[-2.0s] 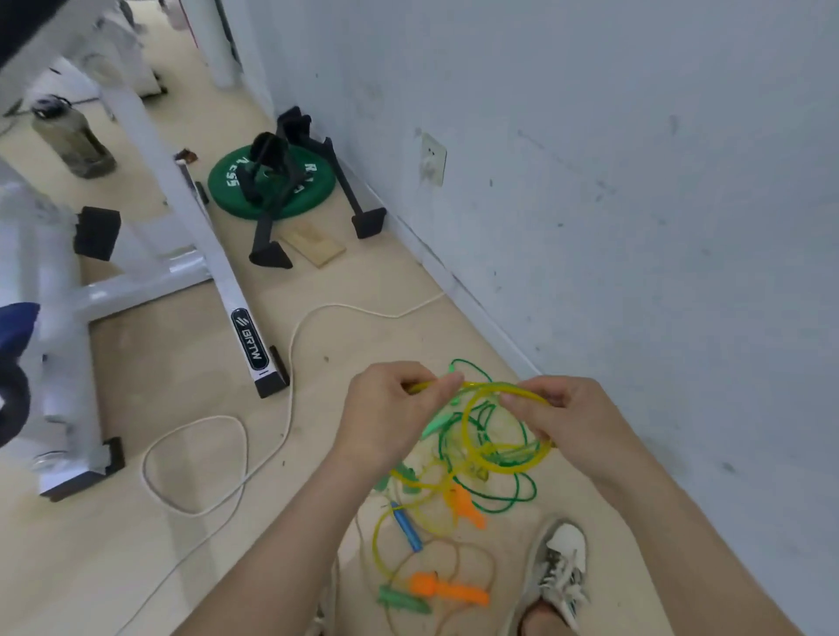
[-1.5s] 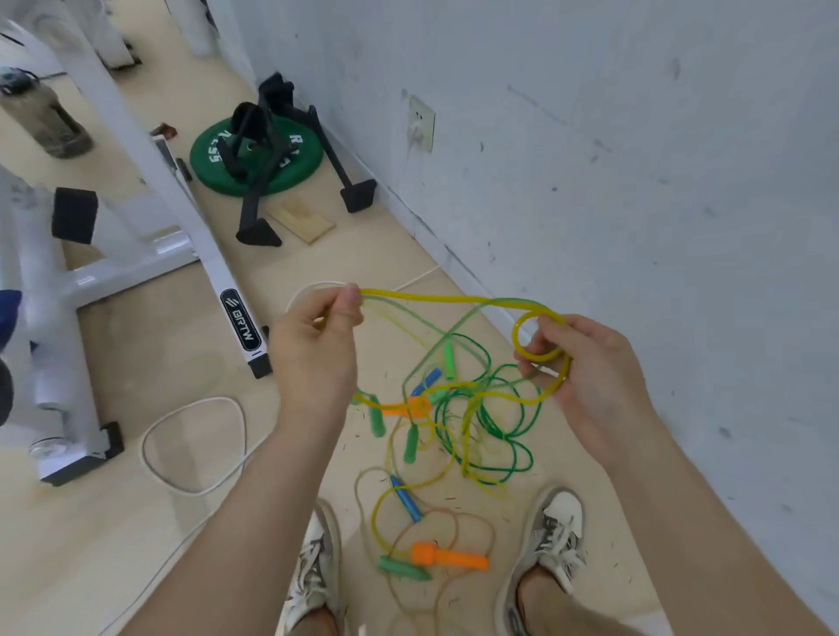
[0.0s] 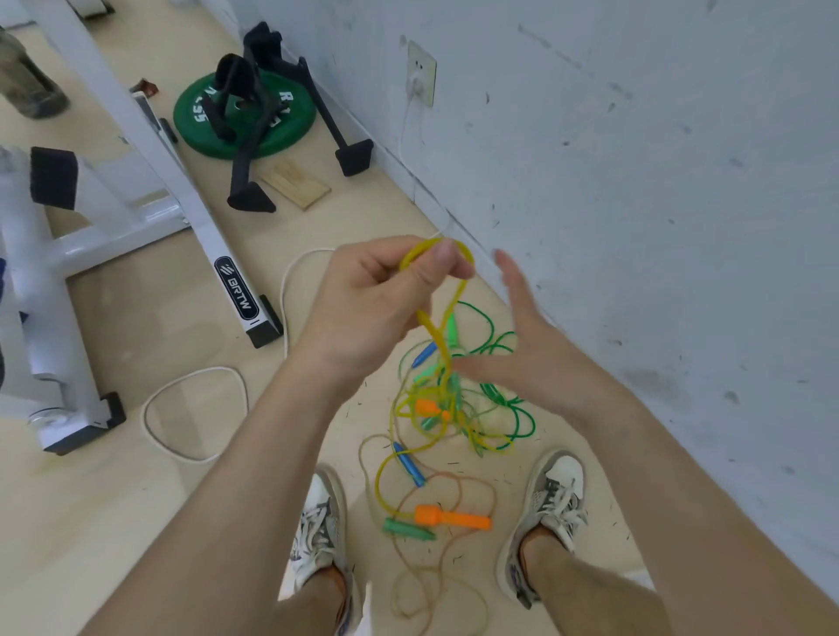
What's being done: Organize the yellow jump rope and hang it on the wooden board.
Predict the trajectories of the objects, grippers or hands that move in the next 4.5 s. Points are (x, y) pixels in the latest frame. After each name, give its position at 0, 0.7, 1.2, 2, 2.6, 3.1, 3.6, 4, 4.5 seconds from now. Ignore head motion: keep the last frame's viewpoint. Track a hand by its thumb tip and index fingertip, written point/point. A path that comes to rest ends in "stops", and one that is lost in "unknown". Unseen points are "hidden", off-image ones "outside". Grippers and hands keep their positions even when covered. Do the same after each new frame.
yellow jump rope with orange handles: (437, 334) (492, 318) (479, 354) (478, 324) (428, 345) (420, 309) (418, 313) (435, 347) (509, 344)
light green jump rope: (439, 393) (454, 404) (448, 393) (450, 402) (442, 409) (473, 344) (437, 436) (428, 459) (450, 423)
left hand: (454, 237)/(467, 271) (490, 371)/(488, 330) (486, 356)/(464, 381) (476, 363)/(467, 333) (396, 252)/(420, 279) (353, 241)/(374, 266) (352, 231)/(364, 262) (398, 241)/(425, 257) (492, 364)/(468, 335)
right hand: (448, 357)/(484, 252) (521, 255)/(510, 280) (557, 251)/(550, 263) (532, 252)/(521, 266) (456, 372)/(454, 397) (586, 313)/(580, 294) (446, 374)/(459, 377) (431, 391)/(417, 404) (528, 281)/(497, 293)

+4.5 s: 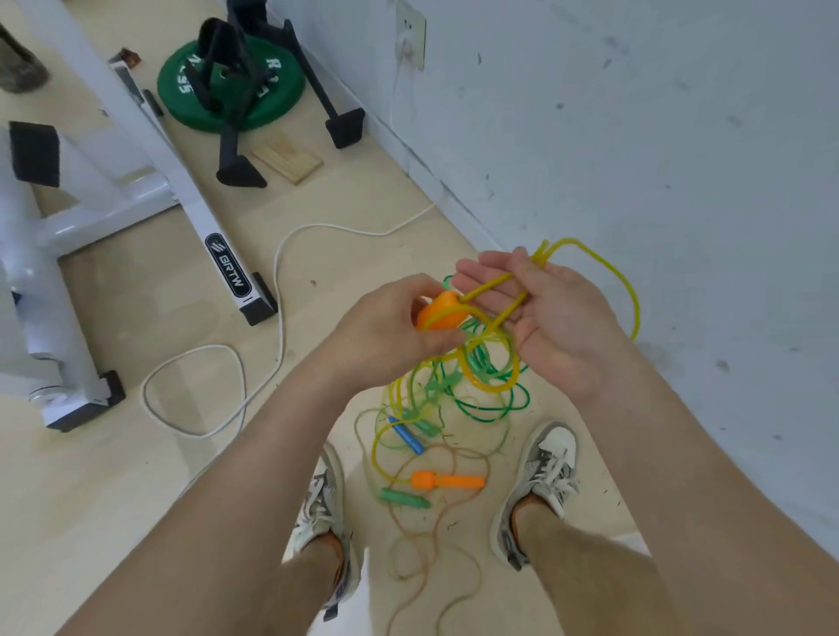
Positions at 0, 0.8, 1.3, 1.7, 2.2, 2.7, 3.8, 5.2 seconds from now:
yellow jump rope with orange handles: (492, 315) (504, 304) (523, 302) (488, 274) (476, 283) (477, 298) (569, 271) (502, 307)
light green jump rope: (433, 393) (507, 345) (518, 335) (442, 354) (433, 384) (453, 401) (418, 360) (432, 391)
left hand: (474, 334)/(452, 306) (448, 427)/(472, 352) (489, 426)/(500, 329) (400, 294)/(389, 289) (447, 300)/(445, 296) (506, 350)/(492, 349) (429, 304)/(430, 316) (450, 308)/(458, 303)
right hand: (511, 250)/(479, 262) (558, 267)/(560, 267) (567, 269)/(594, 269) (558, 236)/(540, 245) (513, 232)/(479, 258) (516, 238)/(479, 243) (657, 238)/(654, 249) (496, 282)/(501, 280)

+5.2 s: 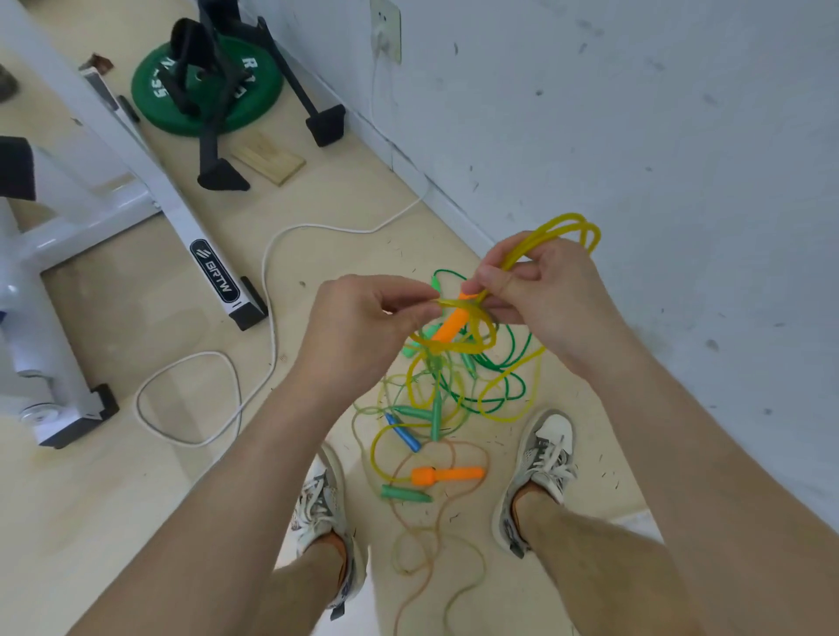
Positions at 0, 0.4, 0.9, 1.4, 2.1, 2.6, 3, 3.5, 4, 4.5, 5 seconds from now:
yellow jump rope with orange handles: (488, 299) (514, 266) (509, 257) (511, 287) (435, 338) (453, 322) (533, 292) (406, 369) (474, 331) (514, 301) (438, 357)
light green jump rope: (422, 387) (414, 339) (395, 424) stops
left hand: (436, 303)/(443, 298) (282, 245)/(288, 242) (278, 274)/(262, 211) (457, 385)/(435, 394) (404, 240)/(423, 285) (398, 291)/(399, 259) (386, 330)/(377, 366) (209, 185)/(245, 184) (458, 349)/(435, 338) (445, 407)/(430, 408) (273, 209)/(300, 211)
right hand: (480, 274)/(485, 272) (573, 221)/(582, 229) (541, 215)/(546, 223) (566, 203)/(544, 210) (430, 282)/(422, 321) (459, 245)/(449, 269) (596, 219)/(565, 224) (407, 378)/(404, 414) (513, 230)/(503, 233) (575, 208)/(573, 212) (427, 375)/(426, 403)

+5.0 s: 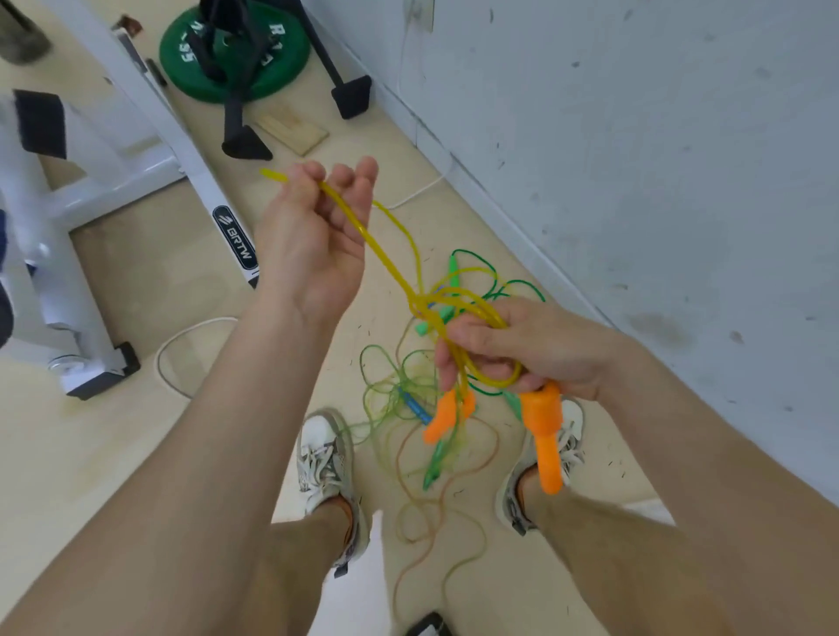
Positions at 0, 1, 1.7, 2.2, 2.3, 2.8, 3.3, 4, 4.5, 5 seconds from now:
yellow jump rope with orange handles: (459, 321) (561, 274) (519, 316) (497, 347) (492, 349) (447, 322) (434, 316) (420, 294) (437, 280) (475, 276)
left hand: (303, 163)/(330, 165) (394, 350)/(404, 357) (549, 349)/(519, 359) (552, 379)/(543, 343) (562, 321)/(540, 340) (437, 221)/(453, 229) (426, 211)/(436, 233) (404, 204)/(419, 199) (378, 164)/(419, 211) (439, 275)/(444, 280)
right hand: (447, 337)/(444, 366) (608, 190)/(608, 199) (524, 221)/(522, 248) (522, 226)/(490, 245) (502, 250)/(487, 232) (439, 278)/(427, 316) (422, 305)/(409, 341) (394, 333)/(414, 352) (432, 308)/(460, 343) (447, 303)/(477, 316)

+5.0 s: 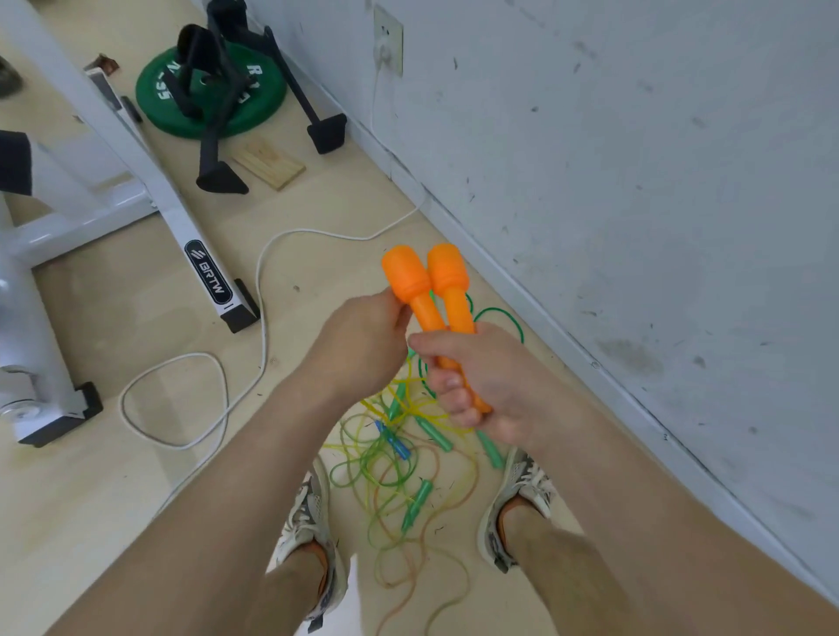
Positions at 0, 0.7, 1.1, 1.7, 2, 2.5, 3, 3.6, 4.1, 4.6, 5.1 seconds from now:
yellow jump rope with orange handles: (439, 315) (438, 426) (410, 456) (472, 295) (459, 294) (474, 280) (481, 372) (425, 398) (494, 290) (425, 447) (398, 474)
left hand: (405, 314)/(411, 318) (453, 406)/(460, 385) (443, 386)/(415, 415) (395, 337)/(368, 381) (443, 291)/(444, 286) (451, 241)/(481, 267) (482, 364)/(497, 340) (459, 358)/(441, 374) (468, 356)/(443, 372) (461, 415)/(466, 399) (470, 374)/(416, 413)
right hand: (411, 343)/(440, 357) (471, 447)/(500, 453) (446, 502)/(473, 511) (465, 322)/(501, 347) (465, 324)/(487, 374) (459, 312)/(476, 368) (496, 393)/(512, 412) (433, 463)/(485, 471) (492, 347)/(507, 345) (416, 482)/(482, 487) (419, 512)/(457, 523)

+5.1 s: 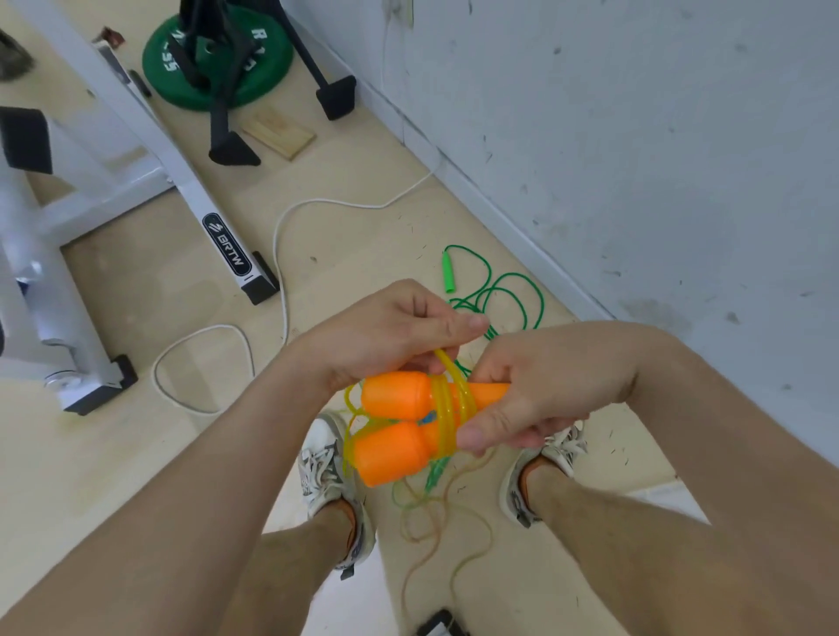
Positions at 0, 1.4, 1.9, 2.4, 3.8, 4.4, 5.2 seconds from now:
yellow jump rope with orange handles: (426, 417) (454, 358) (421, 396) (455, 260) (440, 354) (570, 212) (555, 205)
left hand: (496, 320)/(442, 360) (462, 348)/(466, 341) (458, 350)/(455, 349) (466, 292)/(478, 311) (480, 298)/(473, 327) (454, 340)/(462, 359) (294, 327)/(303, 316)
right hand: (449, 450)/(486, 463) (491, 361)/(481, 363) (433, 433)/(485, 405) (494, 206)/(479, 308) (447, 332)/(469, 358) (600, 192)/(556, 211) (587, 190)/(554, 219)

